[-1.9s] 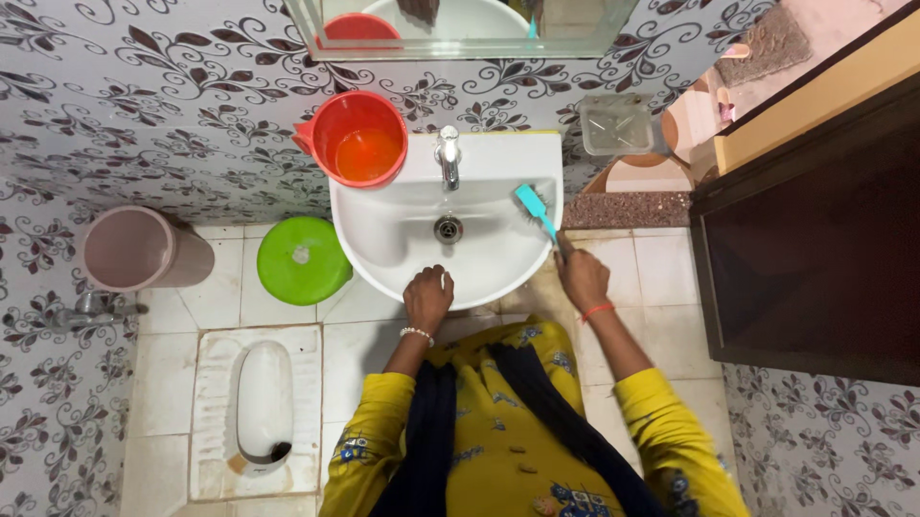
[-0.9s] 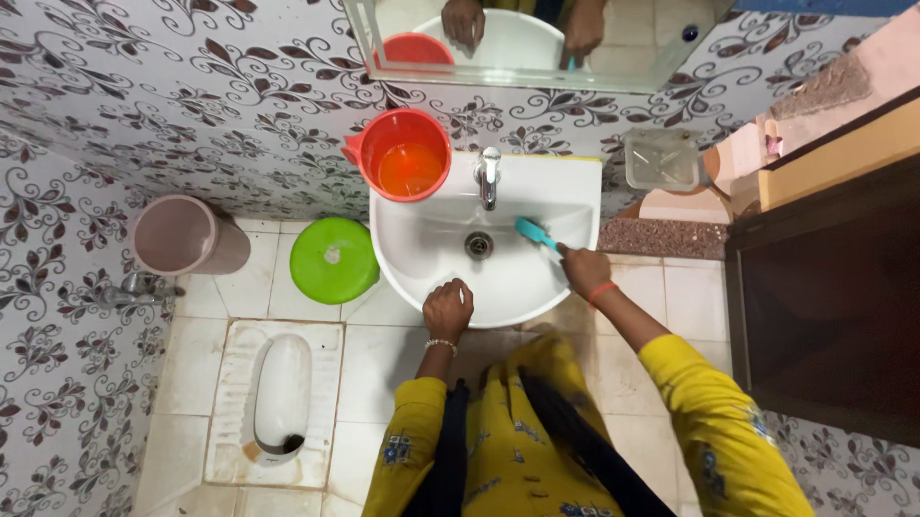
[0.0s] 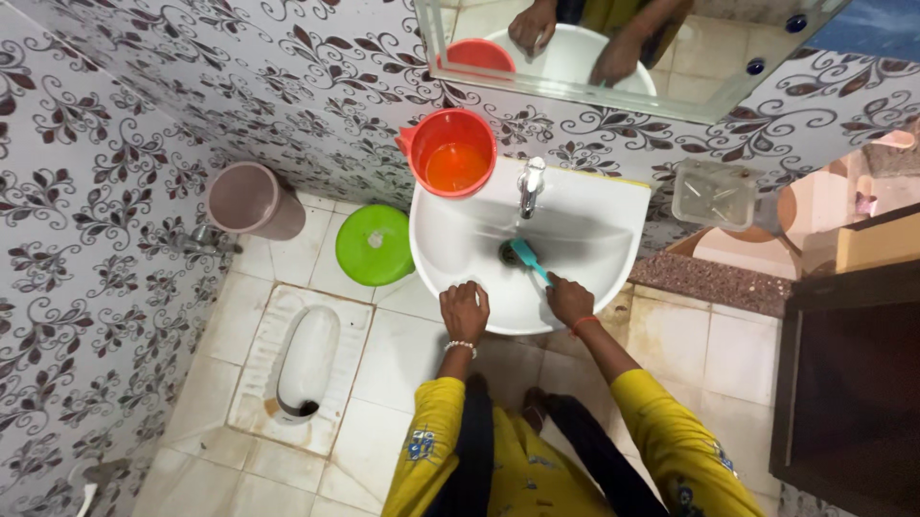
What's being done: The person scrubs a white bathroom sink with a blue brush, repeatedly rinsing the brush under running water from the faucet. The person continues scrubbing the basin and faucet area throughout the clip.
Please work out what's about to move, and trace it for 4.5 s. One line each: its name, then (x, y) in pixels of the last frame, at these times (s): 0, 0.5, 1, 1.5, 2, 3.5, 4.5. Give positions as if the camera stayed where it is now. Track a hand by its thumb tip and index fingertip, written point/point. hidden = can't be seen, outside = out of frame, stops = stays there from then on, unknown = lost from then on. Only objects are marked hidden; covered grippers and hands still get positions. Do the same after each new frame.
turquoise scrub brush: (532, 263) (472, 261) (472, 253) (508, 284) (450, 241) (446, 237) (478, 286)
left hand: (477, 285)/(475, 292) (479, 288)/(476, 289) (482, 291)/(479, 288) (481, 290)/(477, 296) (468, 305)/(464, 288) stops
right hand: (545, 289)/(545, 273) (489, 287)/(493, 276) (490, 282)/(494, 270) (529, 304)/(528, 294) (472, 270)/(472, 256) (467, 270)/(466, 255) (509, 302)/(505, 290)

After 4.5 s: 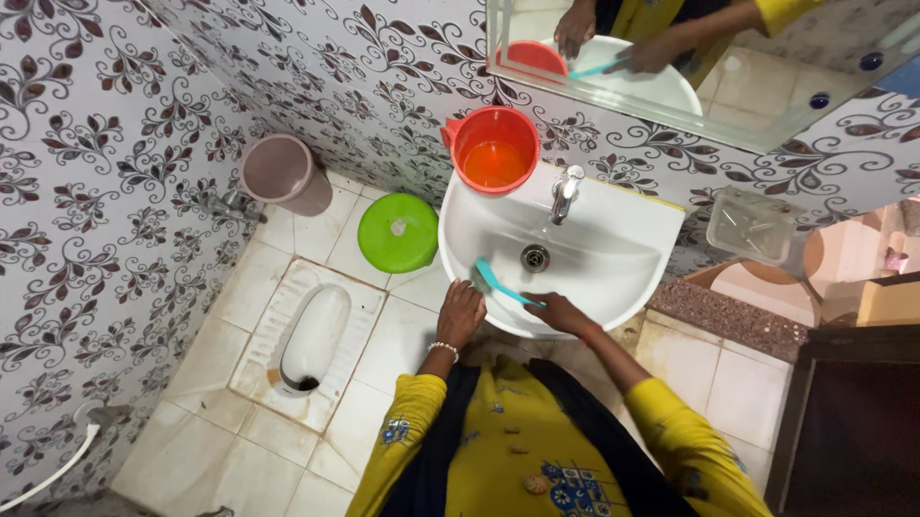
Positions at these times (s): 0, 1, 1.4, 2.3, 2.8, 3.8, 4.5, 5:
turquoise scrub brush: (496, 284) (520, 286) (498, 256) (536, 298) (505, 250) (539, 255) (502, 246) (492, 247)
right hand: (524, 305)/(521, 292) (540, 308)/(538, 296) (515, 286)/(515, 271) (559, 320)/(555, 306) (521, 286)/(521, 271) (549, 283)/(549, 267) (519, 275)/(520, 257) (509, 279)/(511, 260)

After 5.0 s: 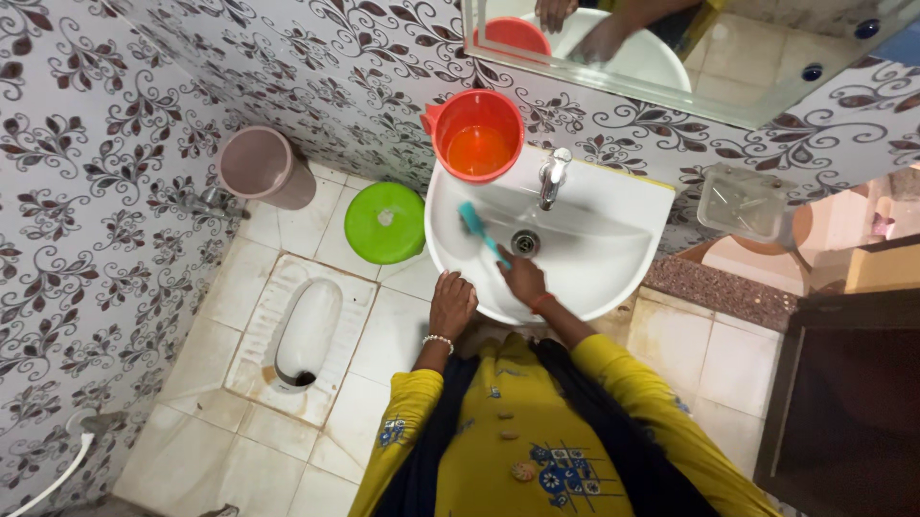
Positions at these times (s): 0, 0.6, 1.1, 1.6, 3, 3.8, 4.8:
turquoise scrub brush: (482, 233) (509, 243) (532, 254) (497, 266) (477, 267) (485, 265) (539, 277)
left hand: (473, 290)/(471, 287) (474, 289)/(471, 286) (472, 288)/(470, 286) (472, 289)/(470, 287) (472, 285)/(469, 282) (476, 281)/(472, 278) (485, 246)/(477, 256)
right hand: (500, 264)/(501, 245) (520, 272)/(521, 253) (547, 283)/(548, 266) (517, 296)/(517, 278) (504, 297)/(504, 283) (506, 289)/(507, 276) (551, 291)/(549, 282)

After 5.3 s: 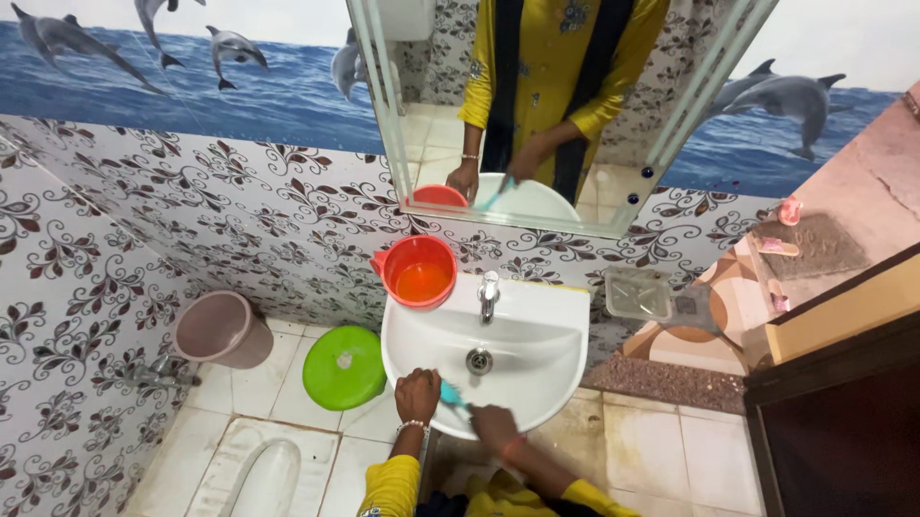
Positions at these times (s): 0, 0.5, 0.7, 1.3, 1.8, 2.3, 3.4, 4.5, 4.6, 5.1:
turquoise scrub brush: (456, 399) (553, 350) (484, 397) (552, 356) (490, 406) (469, 401) (487, 391) (529, 370) (495, 386) (505, 376)
right hand: (475, 416)/(472, 408) (570, 369)/(572, 368) (499, 413)/(501, 407) (567, 380)/(566, 378) (505, 414)/(507, 409) (484, 415)/(486, 412) (503, 403)/(500, 398) (542, 384)/(544, 386) (515, 397)/(516, 399) (518, 388)/(517, 384)

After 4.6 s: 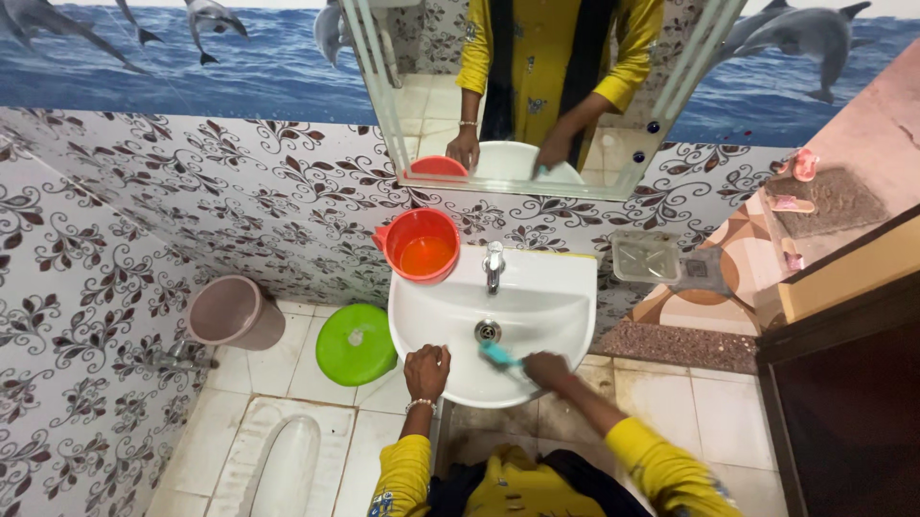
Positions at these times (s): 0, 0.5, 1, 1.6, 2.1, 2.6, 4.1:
turquoise scrub brush: (505, 358) (514, 348) (459, 323) (475, 337) (491, 373) (448, 351) (443, 346)
right hand: (524, 368)/(525, 369) (528, 358)/(526, 355) (473, 341)/(474, 333) (487, 352)/(489, 347) (512, 385)/(508, 381) (472, 371)/(470, 360) (468, 361)/(466, 353)

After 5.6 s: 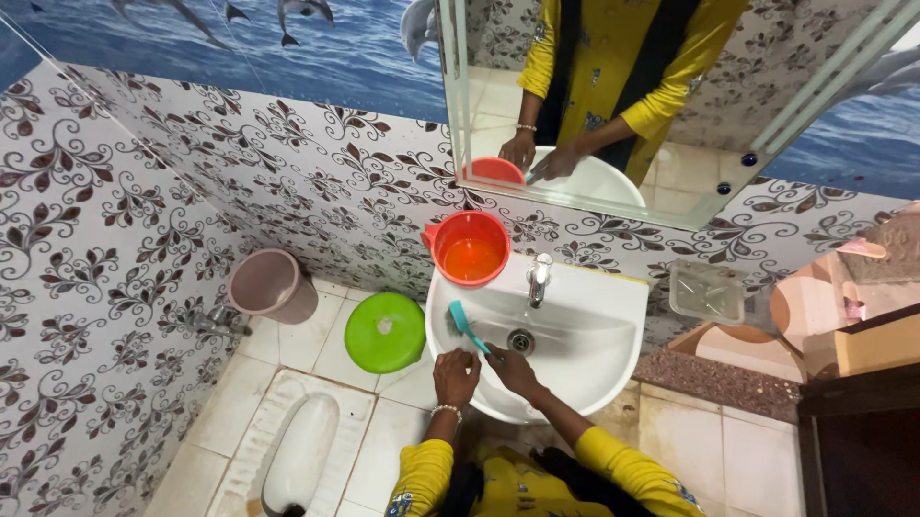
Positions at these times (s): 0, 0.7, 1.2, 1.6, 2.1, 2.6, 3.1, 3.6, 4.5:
turquoise scrub brush: (467, 329) (470, 340) (581, 360) (492, 377) (593, 364) (567, 395) (530, 394) (608, 351) (574, 360)
right hand: (486, 359)/(487, 347) (491, 365)/(490, 354) (591, 378)/(595, 378) (505, 395)/(507, 393) (605, 378)/(607, 378) (578, 412)/(579, 410) (549, 415)/(552, 416) (629, 375)/(629, 377) (584, 378)/(585, 374)

